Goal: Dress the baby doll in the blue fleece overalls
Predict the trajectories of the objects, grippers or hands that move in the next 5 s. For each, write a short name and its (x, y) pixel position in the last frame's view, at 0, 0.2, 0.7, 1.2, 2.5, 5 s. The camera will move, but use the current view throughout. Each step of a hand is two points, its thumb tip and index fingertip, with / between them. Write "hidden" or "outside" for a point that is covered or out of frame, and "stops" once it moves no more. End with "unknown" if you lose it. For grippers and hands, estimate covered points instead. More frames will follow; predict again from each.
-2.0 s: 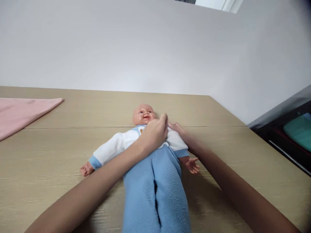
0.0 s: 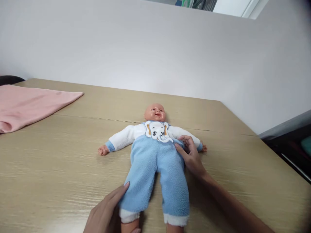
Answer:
baby doll in blue fleece overalls: (157, 154) (157, 154) (157, 151) (156, 151) (141, 138) (126, 135)
right hand: (176, 143)/(178, 141) (177, 144)/(178, 141) (185, 141)/(187, 137) (191, 149)/(191, 139) (167, 131)/(173, 126) (143, 132)/(143, 135)

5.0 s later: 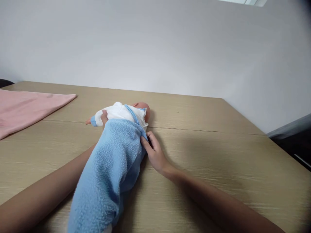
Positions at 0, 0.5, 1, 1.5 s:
baby doll in blue fleece overalls: (121, 141) (119, 140) (134, 147) (150, 163)
right hand: (141, 138)/(141, 141) (139, 139)/(141, 139) (154, 151)/(156, 133) (189, 131)/(178, 146)

